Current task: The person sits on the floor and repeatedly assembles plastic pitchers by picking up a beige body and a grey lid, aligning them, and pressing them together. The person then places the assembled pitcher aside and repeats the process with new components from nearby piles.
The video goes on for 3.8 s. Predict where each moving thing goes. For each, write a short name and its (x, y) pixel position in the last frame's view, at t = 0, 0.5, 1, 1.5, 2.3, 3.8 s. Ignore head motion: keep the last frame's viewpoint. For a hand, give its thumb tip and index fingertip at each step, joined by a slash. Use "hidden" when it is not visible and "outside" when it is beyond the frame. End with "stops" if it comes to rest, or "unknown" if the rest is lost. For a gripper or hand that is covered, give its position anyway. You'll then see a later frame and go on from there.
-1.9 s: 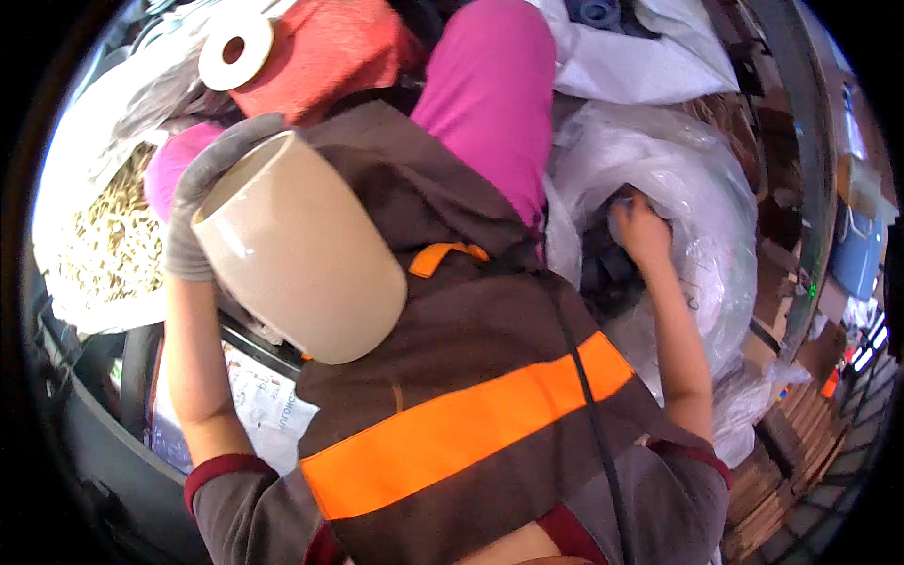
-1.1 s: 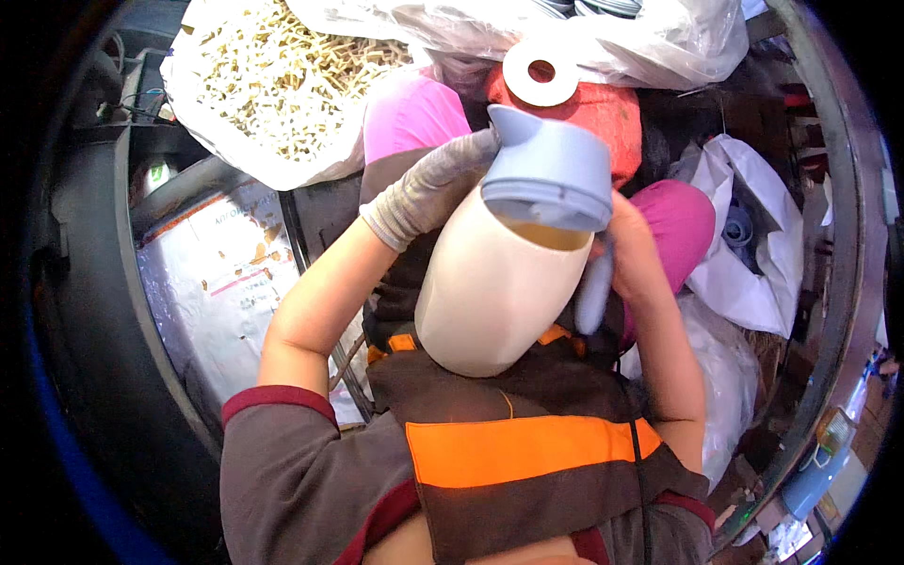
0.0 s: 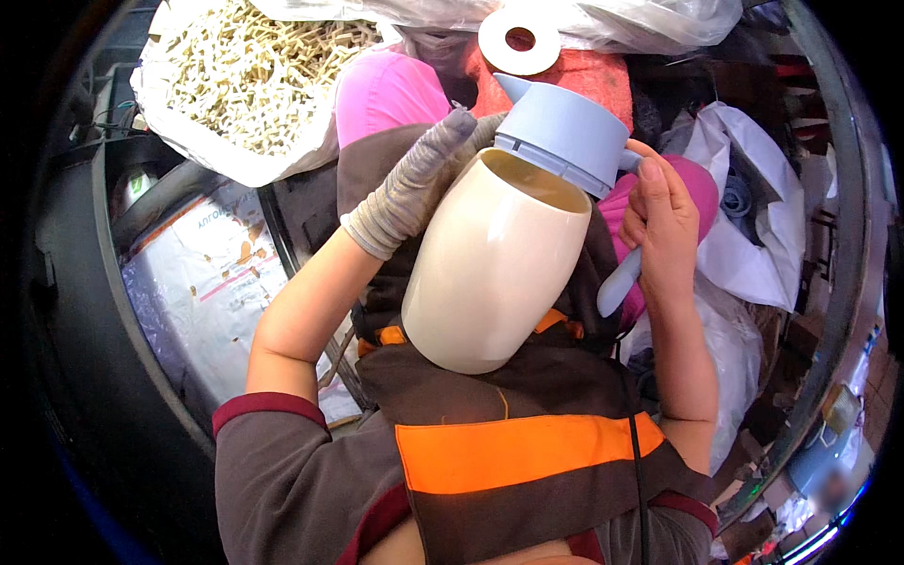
beige plastic pitcher body: (494, 263) (490, 277) (489, 298) (509, 312) (590, 113) (578, 192)
grey pitcher top with handle: (562, 134) (526, 152) (508, 175) (543, 187) (604, 49) (578, 83)
white ring-shaped tool: (520, 40) (520, 40) (520, 40) (520, 40) outside (522, 49)
left hand: (465, 101)/(540, 127) (489, 152)/(516, 144) (482, 195)/(497, 158) (531, 196)/(542, 159) unknown
right hand: (649, 162)/(623, 145) (604, 163)/(590, 150) (586, 183)/(574, 163) (622, 193)/(614, 241) (658, 95)/(649, 71) (664, 123)/(655, 118)

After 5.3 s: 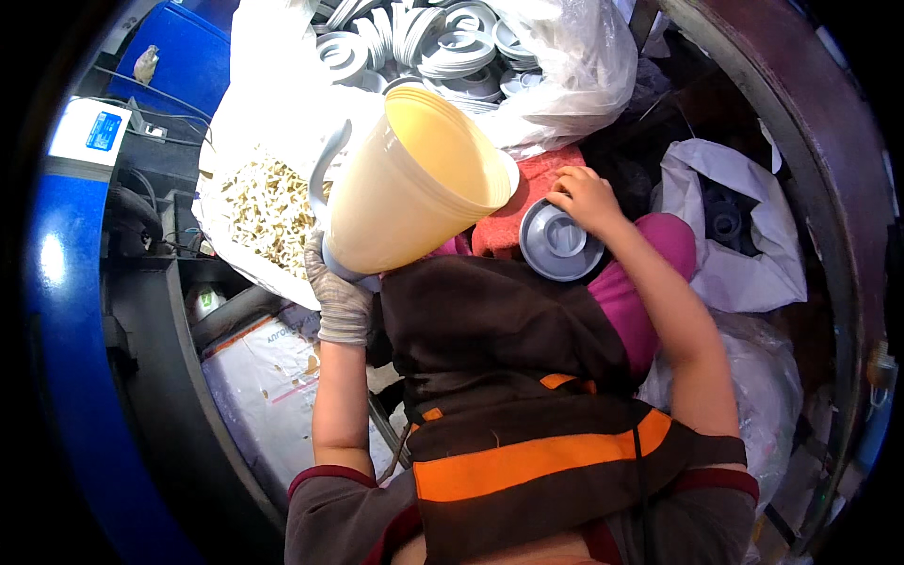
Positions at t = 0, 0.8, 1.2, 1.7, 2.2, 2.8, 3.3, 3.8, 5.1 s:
beige plastic pitcher body: (417, 184) (446, 234) (458, 243) (509, 276) (624, 266) hidden hidden hidden hidden
grey pitcher top with handle: (336, 254) (358, 257) (372, 251) (386, 291) (751, 153) hidden hidden hidden hidden
round grey pitcher base: (561, 239) (541, 222) (565, 242) (607, 289) hidden hidden hidden hidden hidden
beige plastic pitcher body: hidden hidden hidden hidden hidden hidden (209, 355) (255, 366) (303, 362)
left hand: (312, 234)/(339, 214) (338, 242)/(367, 223) (352, 234)/(383, 218) (399, 325)/(383, 220) (409, 162)/(438, 162) (640, 426)/(649, 419) (742, 529)/(759, 518) (320, 300)/(310, 288) (343, 240)/(371, 217)
right hand: (553, 198)/(561, 189) (550, 241)/(545, 177) (570, 285)/(578, 200) (554, 236)/(540, 241) (775, 342)/(729, 327) (742, 154)/(747, 132) (596, 254)/(588, 244) (578, 305)/(571, 303) (535, 292)/(518, 248)

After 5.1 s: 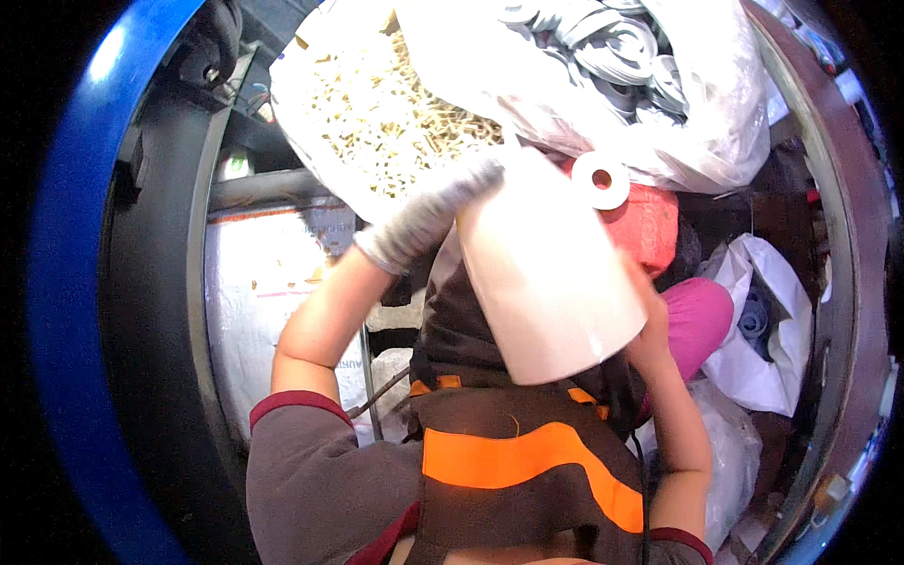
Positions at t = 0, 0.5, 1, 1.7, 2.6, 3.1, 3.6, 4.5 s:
beige plastic pitcher body: (548, 268) (631, 347) (616, 341) (667, 387) (758, 511) (689, 394) (648, 347) (665, 356)
grey pitcher top with handle: hidden hidden hidden hidden (718, 372) (653, 271) (643, 274) (623, 299)
left hand: (495, 161)/(511, 157) (441, 142)/(451, 151) (582, 239)/(589, 263) (620, 271)/(626, 287) (694, 325)/(695, 334) (625, 263)/(639, 271) (600, 211)/(629, 263) (625, 302)/(632, 289)
right hand: (611, 302)/(617, 257) (622, 349)/(626, 335) (705, 358)/(692, 360) (659, 462)/(662, 469) (749, 328)/(729, 339) (643, 341)/(668, 314) (690, 304)/(677, 289) (664, 315)/(658, 307)

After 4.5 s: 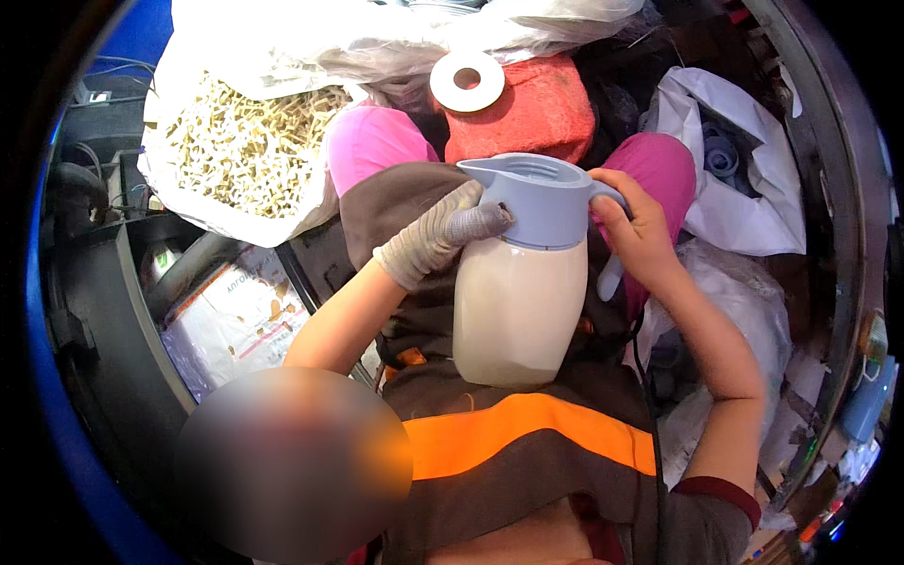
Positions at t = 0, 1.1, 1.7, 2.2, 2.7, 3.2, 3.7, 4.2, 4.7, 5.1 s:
beige plastic pitcher body: (518, 311) (535, 102) (532, 104) (523, 113) (588, 149) (536, 141) (524, 145) (493, 71) (498, 110) (472, 28)
grey pitcher top with handle: (534, 199) (531, 38) (516, 36) (543, 62) (644, 49) (486, 65) (497, 74) (404, 44) (418, 55) (360, 45)
white ring-shaped tool: (466, 81) outside outside (552, 18) hidden hidden hidden hidden hidden (473, 82)
left hand: (519, 210)/(545, 182) outside unknown
right hand: (597, 195)/(589, 188) (586, 64)/(579, 51) (592, 101)/(611, 83) (597, 101)/(609, 89) (694, 111)/(674, 123) outside outside outside outside outside

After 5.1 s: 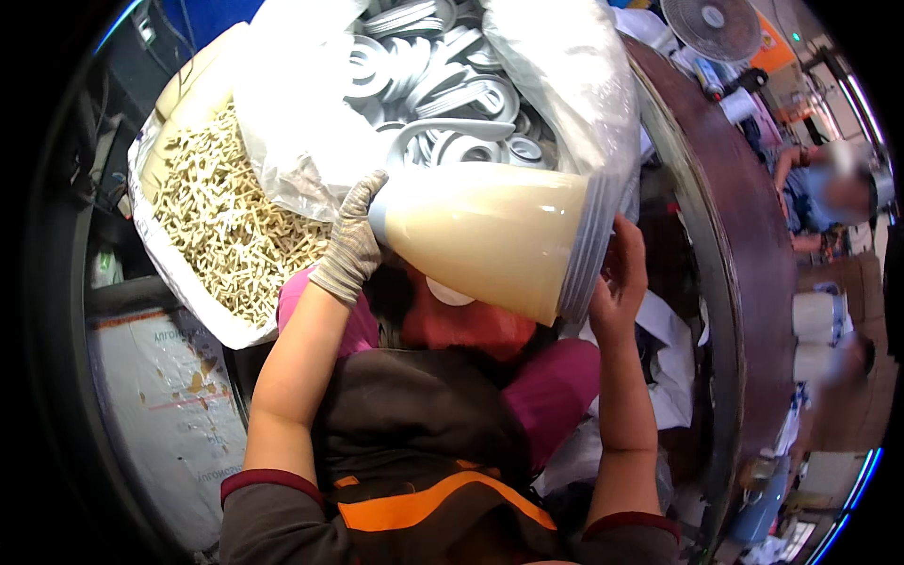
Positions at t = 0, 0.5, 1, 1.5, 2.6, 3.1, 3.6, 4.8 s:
beige plastic pitcher body: (477, 237) (492, 270) (506, 283) (646, 319) hidden hidden hidden hidden
grey pitcher top with handle: (383, 206) (400, 230) (415, 228) (739, 227) hidden hidden hidden hidden
round grey pitcher base: (589, 249) (586, 298) (595, 332) hidden hidden hidden hidden hidden
clear plastic bag of grey tops: (579, 473) (579, 473) (579, 473) (579, 473) (579, 473) (585, 521) (580, 520) (618, 506)
left hand: (376, 177)/(400, 178) (401, 192)/(427, 197) (413, 202)/(434, 203) (423, 200)/(438, 208) (427, 222)/(441, 216) (459, 206)/(462, 209) (438, 220)/(452, 199) (612, 438)/(613, 429)
right hand: (591, 267)/(608, 215) (574, 326)/(604, 261) (603, 281)/(590, 283) (772, 390)/(741, 358) (581, 428)/(569, 429) (551, 529)/(533, 528) (580, 547)/(566, 553) (599, 490)/(641, 471)

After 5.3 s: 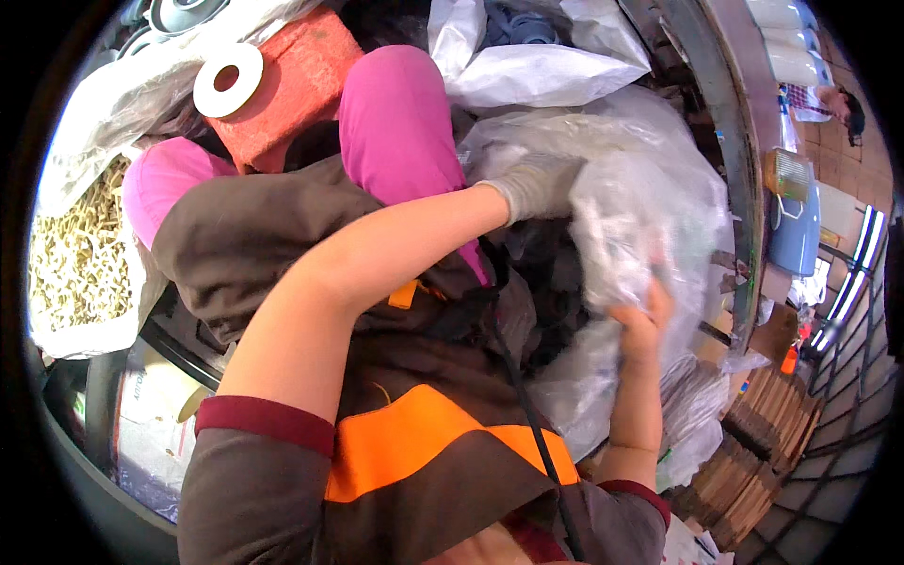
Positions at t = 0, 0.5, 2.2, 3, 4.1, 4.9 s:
beige plastic pitcher body: hidden hidden (179, 368) (112, 382) (278, 312) (277, 338)
clear plastic bag of grey tops: (600, 261) (601, 240) hidden (586, 191) stops
small beige plastic sprue: hidden hidden hidden (92, 367) (237, 173) hidden
left hand: (570, 202)/(579, 168) (565, 130)/(565, 126) (175, 372)/(158, 390) (127, 441)/(122, 419) (270, 247)/(262, 232) (161, 313)/(152, 283)
right hand: (620, 311)/(620, 269) (645, 251)/(672, 211) (369, 163)/(376, 166) (363, 180)/(359, 180) (307, 250)/(292, 195) (364, 367)/(370, 312)

